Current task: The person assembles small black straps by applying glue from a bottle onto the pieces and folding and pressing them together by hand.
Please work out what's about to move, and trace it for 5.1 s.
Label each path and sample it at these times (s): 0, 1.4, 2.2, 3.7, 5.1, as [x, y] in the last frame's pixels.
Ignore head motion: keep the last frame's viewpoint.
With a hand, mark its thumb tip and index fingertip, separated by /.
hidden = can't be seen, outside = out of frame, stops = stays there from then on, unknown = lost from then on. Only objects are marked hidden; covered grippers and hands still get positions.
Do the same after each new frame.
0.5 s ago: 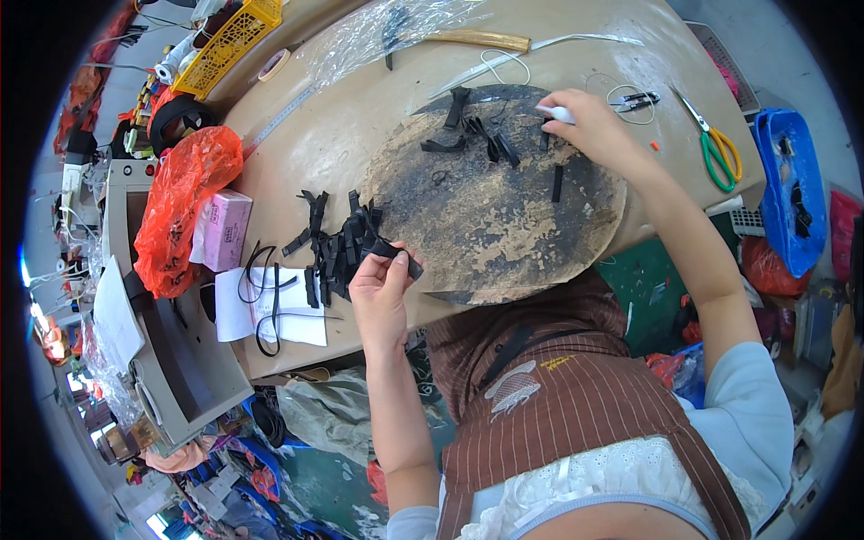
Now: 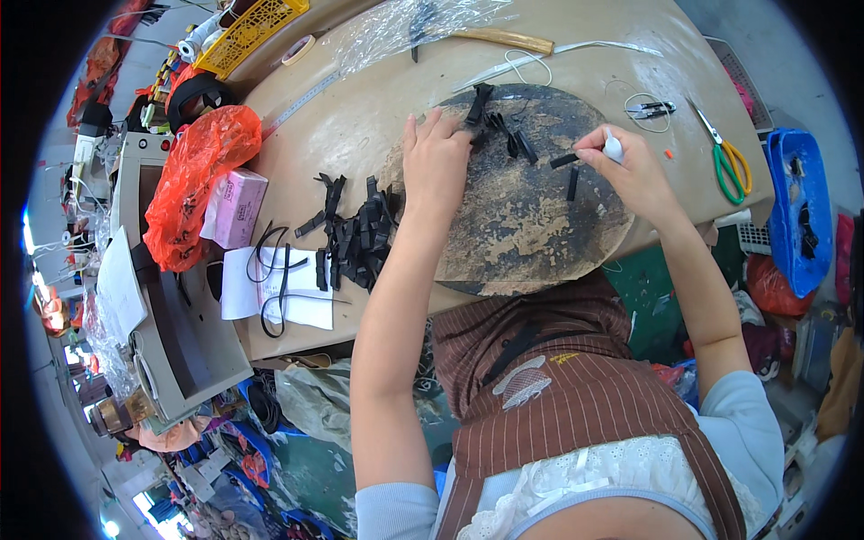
small white glue bottle: [613, 147] [539, 222] [535, 229] [553, 289] [542, 274]
folded black ribbon strap: hidden [495, 260] [499, 267] [498, 276] [470, 264]
short black ribbon strip: [563, 161] [486, 260] [483, 263] hidden [487, 256]
left hand: [464, 140]/[464, 128] [495, 277]/[479, 244] [489, 268]/[486, 252] [477, 267]/[495, 265] [466, 276]/[460, 263]
right hand: [586, 154]/[587, 153] [509, 249]/[511, 247] [506, 252]/[507, 245] [520, 281]/[514, 274] [538, 291]/[527, 261]

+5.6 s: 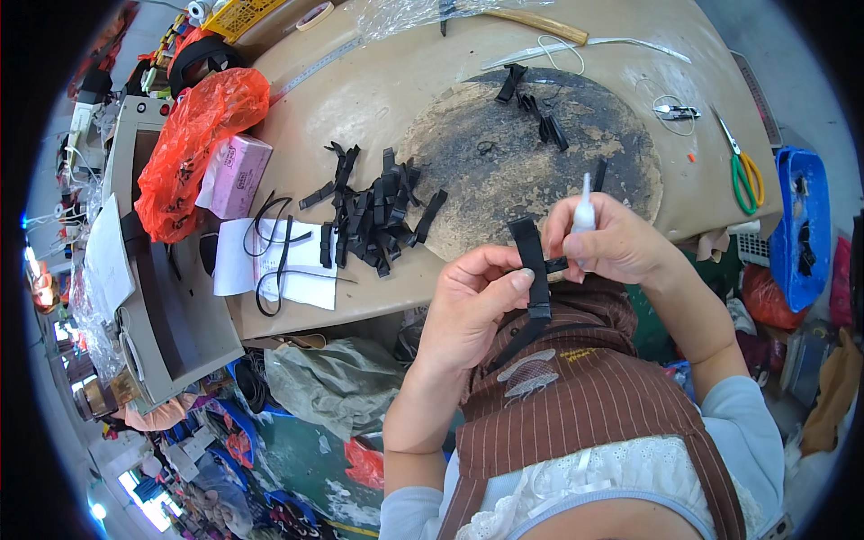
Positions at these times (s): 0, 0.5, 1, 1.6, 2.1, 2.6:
small white glue bottle: [583, 217] [584, 227] [580, 237] [606, 248] [596, 285] [594, 281]
folded black ribbon strap: [532, 267] [535, 263] [537, 276] [510, 270] [516, 279] [517, 279]
left hand: [520, 275]/[521, 258] [523, 276]/[521, 253] [518, 283]/[525, 262] [512, 275]/[508, 271] stops
right hand: [567, 243]/[558, 238] [545, 260]/[544, 258] [548, 273]/[552, 273] [596, 268]/[586, 243] [588, 315]/[578, 270] [589, 309]/[576, 272]

